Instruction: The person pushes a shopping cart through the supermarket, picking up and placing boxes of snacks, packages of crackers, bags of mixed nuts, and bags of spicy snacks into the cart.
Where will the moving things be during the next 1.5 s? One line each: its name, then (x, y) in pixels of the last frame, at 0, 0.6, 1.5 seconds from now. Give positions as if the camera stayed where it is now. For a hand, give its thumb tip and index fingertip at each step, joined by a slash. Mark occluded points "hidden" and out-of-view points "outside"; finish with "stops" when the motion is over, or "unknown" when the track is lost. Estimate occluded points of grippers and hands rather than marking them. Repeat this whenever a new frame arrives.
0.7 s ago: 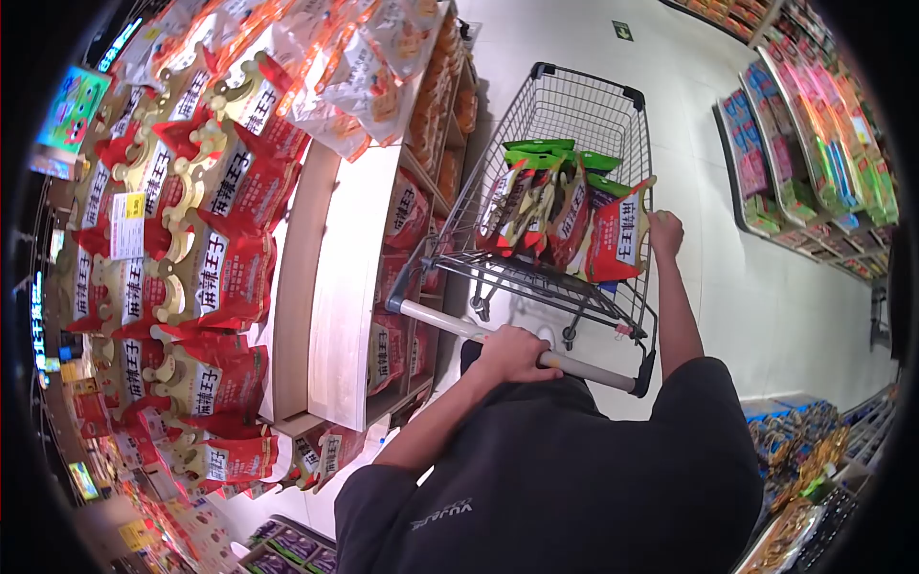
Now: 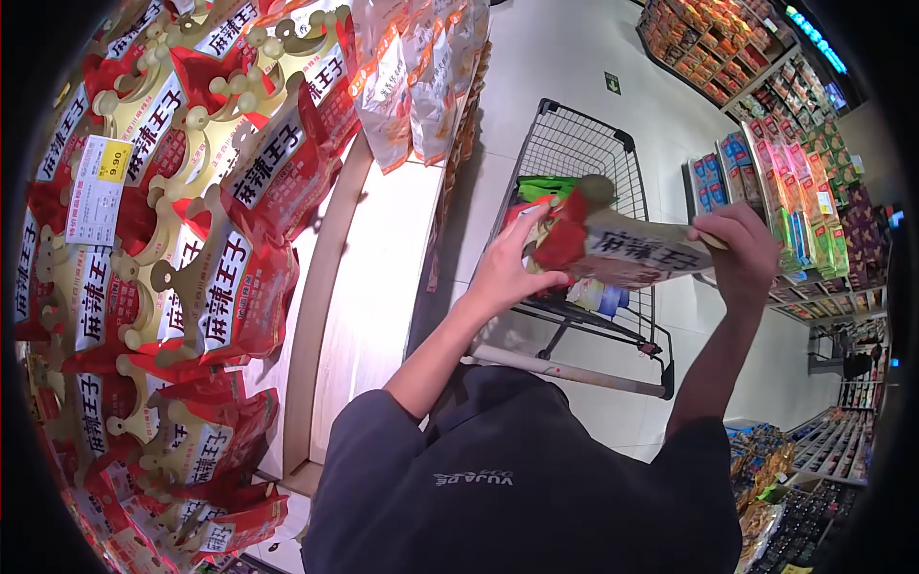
red and gold spicy snack bag: (617, 247) (346, 190) (353, 191)
left hand: (562, 279)/(539, 213) (365, 225)/(358, 232) (443, 277)/(439, 271)
right hand: (696, 228)/(702, 219) (566, 258)/(569, 256) (506, 223)/(520, 238)

